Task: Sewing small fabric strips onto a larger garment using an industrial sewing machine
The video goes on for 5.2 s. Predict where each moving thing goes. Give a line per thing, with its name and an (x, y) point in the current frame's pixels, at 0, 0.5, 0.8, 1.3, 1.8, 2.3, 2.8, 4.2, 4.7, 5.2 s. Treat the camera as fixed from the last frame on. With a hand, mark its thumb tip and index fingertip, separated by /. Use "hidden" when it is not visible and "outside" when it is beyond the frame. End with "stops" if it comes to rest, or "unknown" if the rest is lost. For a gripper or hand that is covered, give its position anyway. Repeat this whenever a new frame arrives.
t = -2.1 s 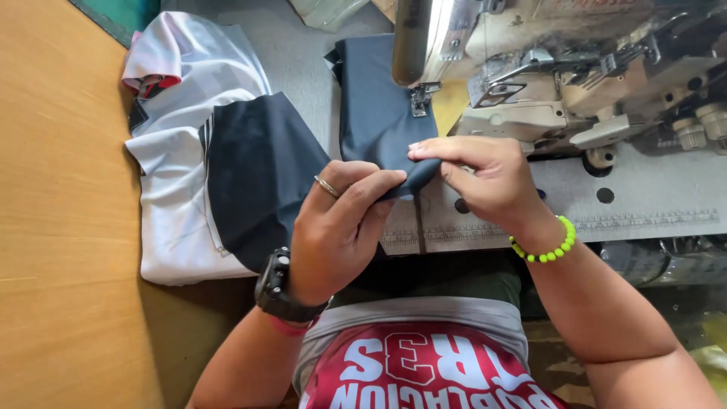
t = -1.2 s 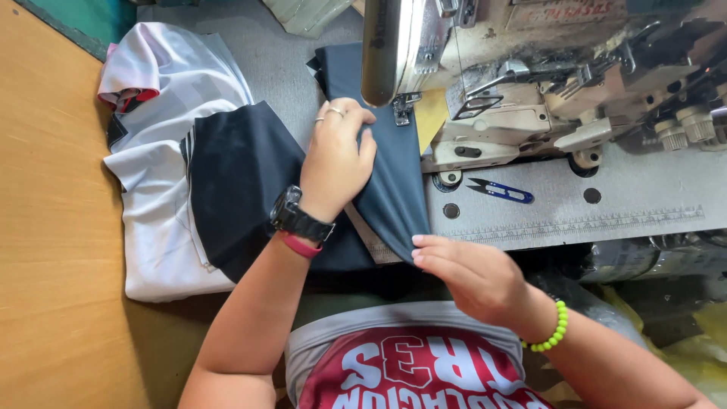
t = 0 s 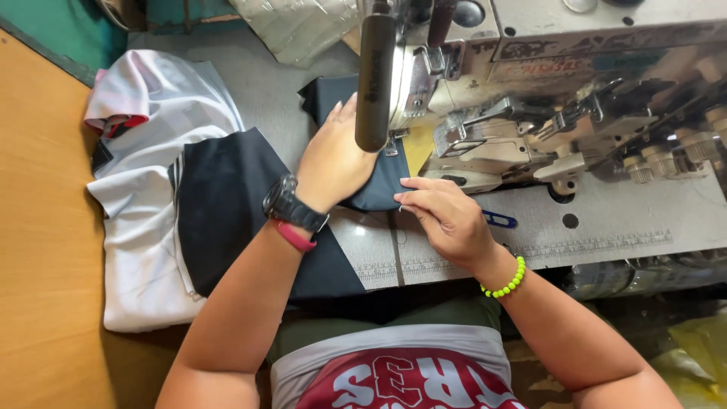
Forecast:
dark grey fabric piece: (381, 168) (355, 168) (356, 157) (340, 117) stops
dark grey fabric piece: (233, 204) (233, 204) (233, 204) (233, 204) (268, 228) (274, 223) (275, 230) (404, 303) (395, 318) (384, 275)
left hand: (381, 130)/(388, 105) (378, 105)/(384, 82) (389, 99)/(386, 64) (360, 46)/(352, 29) (231, 152)/(226, 162) (239, 151)/(232, 160) (239, 147)/(233, 163) (413, 280)/(404, 271) (394, 285)/(396, 277) (396, 230)/(394, 232)
right hand: (402, 203)/(398, 200) (406, 178)/(399, 183) (403, 181)/(401, 171) (414, 195)/(416, 177) (403, 235)/(398, 229) (356, 247)/(349, 247) (369, 244)/(363, 243) (431, 257)/(428, 252) (415, 278)/(411, 260) (398, 257)/(394, 242)

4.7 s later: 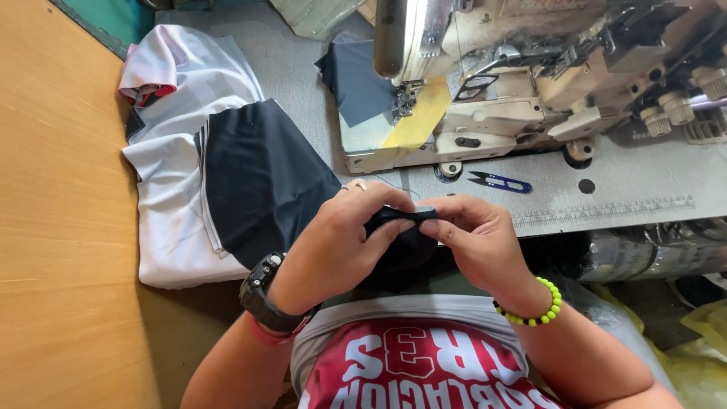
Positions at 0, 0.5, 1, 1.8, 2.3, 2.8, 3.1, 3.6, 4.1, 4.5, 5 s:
dark grey fabric piece: (407, 248) (397, 206) (395, 182) (399, 187) (402, 187) (379, 175) (365, 169) (268, 167) (293, 167) (336, 183) (557, 180)
left hand: (405, 223)/(408, 216) (408, 173)/(406, 175) (406, 130)/(408, 127) (403, 129)/(398, 118) (407, 128)/(396, 111) (416, 251)/(421, 253) (351, 242)/(335, 222) (116, 148)/(125, 132) (348, 211)/(363, 190) (351, 388)/(373, 269) (422, 225)/(457, 183)
right hand: (426, 228)/(423, 211) (410, 211)/(406, 197) (414, 160)/(418, 143) (409, 145)/(412, 125) (411, 145)/(416, 125) (430, 141)/(400, 152) (409, 164)/(406, 166) (402, 158)/(400, 154) (390, 216)/(377, 161) (421, 282)/(417, 243) (482, 180)/(517, 200)

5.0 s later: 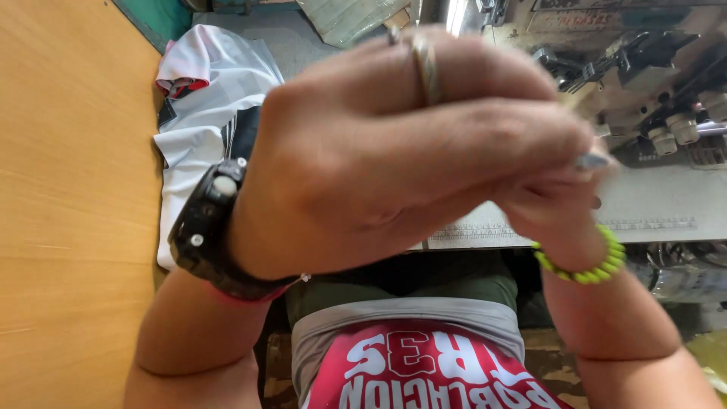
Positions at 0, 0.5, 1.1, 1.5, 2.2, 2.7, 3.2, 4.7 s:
dark grey fabric piece: (591, 161) (476, 150) (423, 189) (422, 176) (404, 130) (395, 79) (396, 106) (405, 127)
left hand: (486, 179)/(515, 148) (473, 185)/(504, 200) (411, 138)/(410, 133) (410, 124)/(414, 89) (412, 63)/(414, 36) (419, 111)/(405, 82) (402, 167)/(416, 157) (393, 70)/(419, 34)
right hand: (502, 182)/(535, 202) (482, 174)/(479, 190) (447, 286)/(423, 281) (456, 270)/(431, 266) (433, 175)/(423, 174) (438, 127)/(434, 122) (438, 150)/(432, 144) (440, 145)/(436, 148)

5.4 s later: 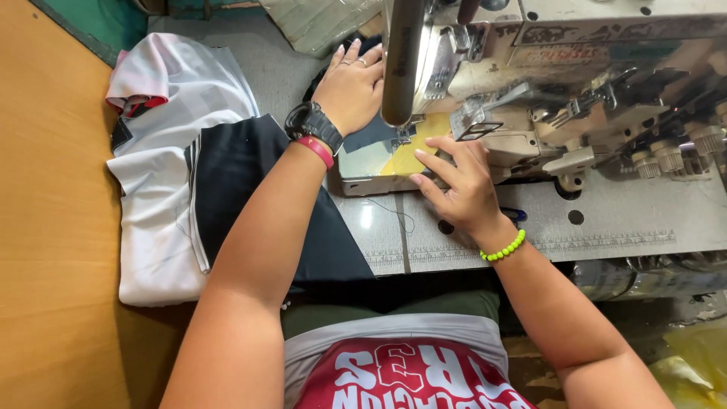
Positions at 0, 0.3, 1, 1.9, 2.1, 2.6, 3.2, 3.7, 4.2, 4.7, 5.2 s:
dark grey fabric piece: (370, 132) (357, 101) stops
dark grey fabric piece: (233, 182) (297, 216) (300, 289) (431, 294) (430, 294) (427, 307) (384, 282) (390, 223) (406, 217) (411, 221) (408, 224)
left hand: (387, 72)/(398, 53) (249, 113)/(241, 115) (356, 208)/(357, 207) (417, 273)/(412, 257) (429, 269)/(417, 257) (431, 275)/(437, 264) (408, 227)/(407, 228) (409, 157)/(401, 156) (403, 150)/(394, 144) (408, 162)/(401, 148) (406, 162)/(399, 145)
right hand: (414, 173)/(419, 155) (465, 200)/(464, 195) (385, 230)/(382, 226) (448, 263)/(452, 254) (458, 259)/(455, 254) (428, 269)/(425, 251) (403, 246)/(397, 235) (405, 208)/(410, 198) (410, 179)/(414, 163) (412, 169)/(414, 152) (415, 169)/(416, 152)

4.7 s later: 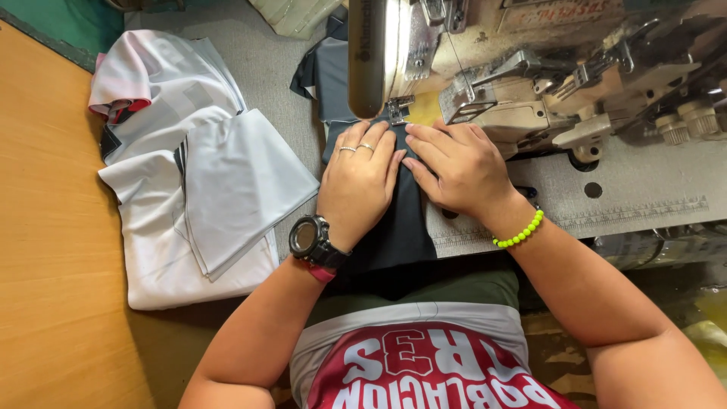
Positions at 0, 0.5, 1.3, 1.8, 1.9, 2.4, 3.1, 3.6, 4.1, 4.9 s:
dark grey fabric piece: (400, 222) (401, 221) (371, 182) (290, 188) (316, 209) (315, 328) (464, 320) (423, 212) (416, 296) (393, 201)
left hand: (403, 149)/(394, 133) (401, 149)/(392, 130) (361, 279)/(379, 266) (122, 248)/(102, 221) (204, 237)/(181, 233) (283, 398)/(321, 356) unknown
right hand: (407, 156)/(408, 136) (411, 155)/(411, 136) (431, 168)/(399, 171) (394, 179)/(386, 169) (386, 203)/(377, 190) (438, 311)/(433, 237) (496, 277)/(528, 185) (473, 269)/(434, 190) (449, 296)/(414, 276) (434, 284)/(412, 288)

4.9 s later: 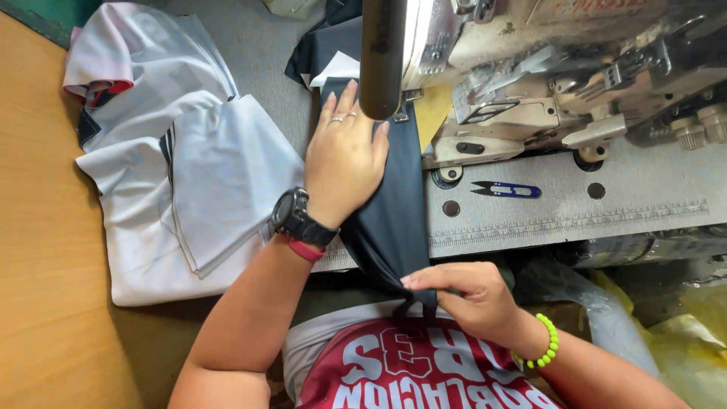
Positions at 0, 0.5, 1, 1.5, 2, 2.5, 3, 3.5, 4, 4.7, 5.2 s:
dark grey fabric piece: (395, 199) (378, 160) (368, 129) (354, 124) (367, 147) (395, 172) (370, 142) (378, 148) (360, 118) (349, 83) (349, 83)
white-backed dark fabric piece: (227, 176) (227, 176) (227, 176) (227, 176) (227, 176) (227, 176) (227, 176) (227, 176) (227, 176) (253, 172) (264, 219)
left hand: (381, 128)/(382, 93) (375, 78)/(376, 30) (364, 12)/outside (383, 202)/(393, 190) (389, 224)/(396, 210) (377, 109)/(388, 74) (381, 50)/(383, 11) (387, 81)/(399, 53) (395, 48)/(393, 11) (215, 90)/(208, 89) (306, 248)/(282, 243)
right hand: (435, 285)/(412, 289) (424, 214)/(406, 214) (412, 141)/(405, 135) (413, 145)/(405, 136) (419, 203)/(416, 201) (422, 250)/(419, 248) (415, 179)/(414, 181) (416, 151)/(413, 159) (410, 156)/(411, 129) (462, 213)/(458, 210) (450, 215)/(446, 212)

